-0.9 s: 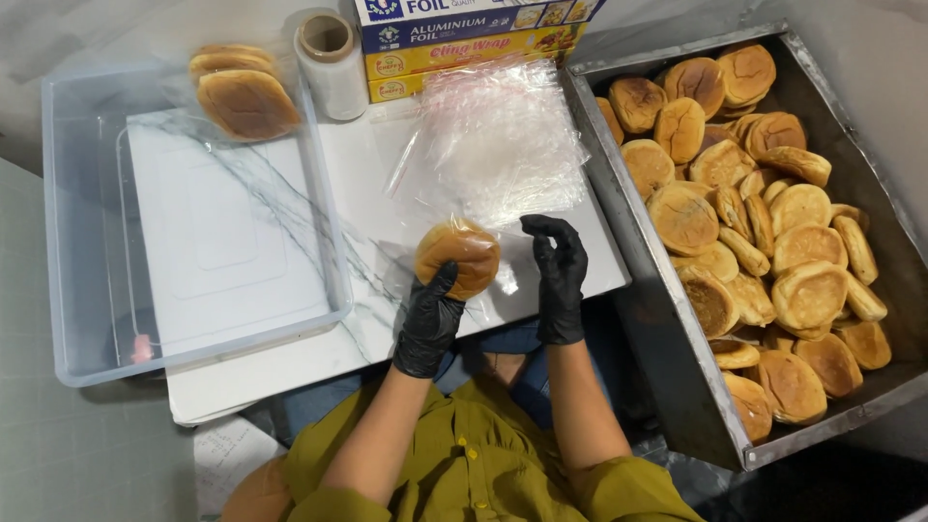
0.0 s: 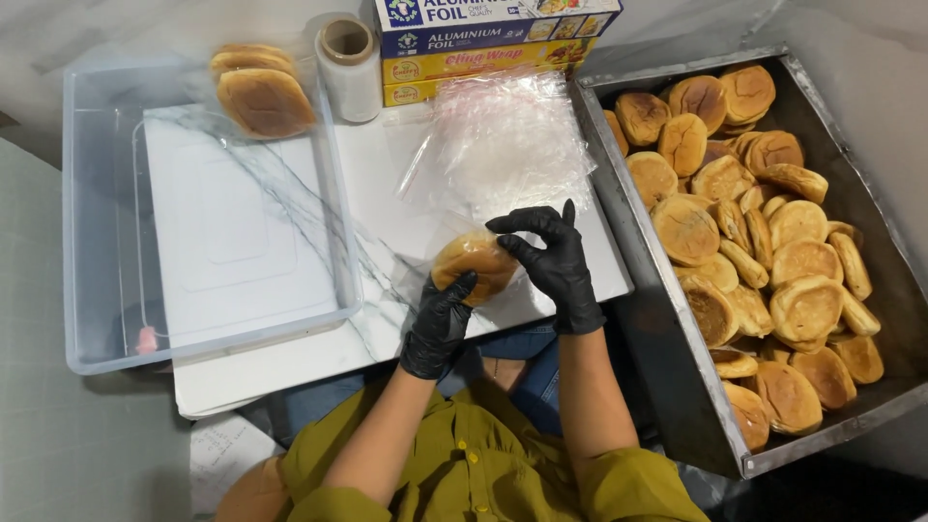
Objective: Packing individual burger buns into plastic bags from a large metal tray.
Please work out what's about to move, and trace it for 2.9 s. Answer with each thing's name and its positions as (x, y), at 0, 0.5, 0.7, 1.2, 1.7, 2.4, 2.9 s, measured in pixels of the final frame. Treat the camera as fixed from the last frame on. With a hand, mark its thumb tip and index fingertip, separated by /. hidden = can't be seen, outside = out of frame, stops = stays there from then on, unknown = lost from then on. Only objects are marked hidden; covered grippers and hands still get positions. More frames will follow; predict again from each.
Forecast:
burger bun in clear plastic bag: (474, 267) (476, 272) (478, 269) (478, 269) (470, 264) (474, 253) (495, 260)
left hand: (471, 270)/(460, 242) (474, 277)/(463, 251) (474, 273)/(462, 248) (475, 274)/(462, 248) (464, 261)/(461, 240) (437, 252)/(440, 229) (492, 282)/(462, 235)
right hand: (494, 240)/(498, 224) (469, 242)/(475, 220) (466, 227)/(470, 208) (444, 216)/(449, 200) (505, 268)/(500, 218) (478, 249)/(497, 229) (508, 264)/(510, 241)

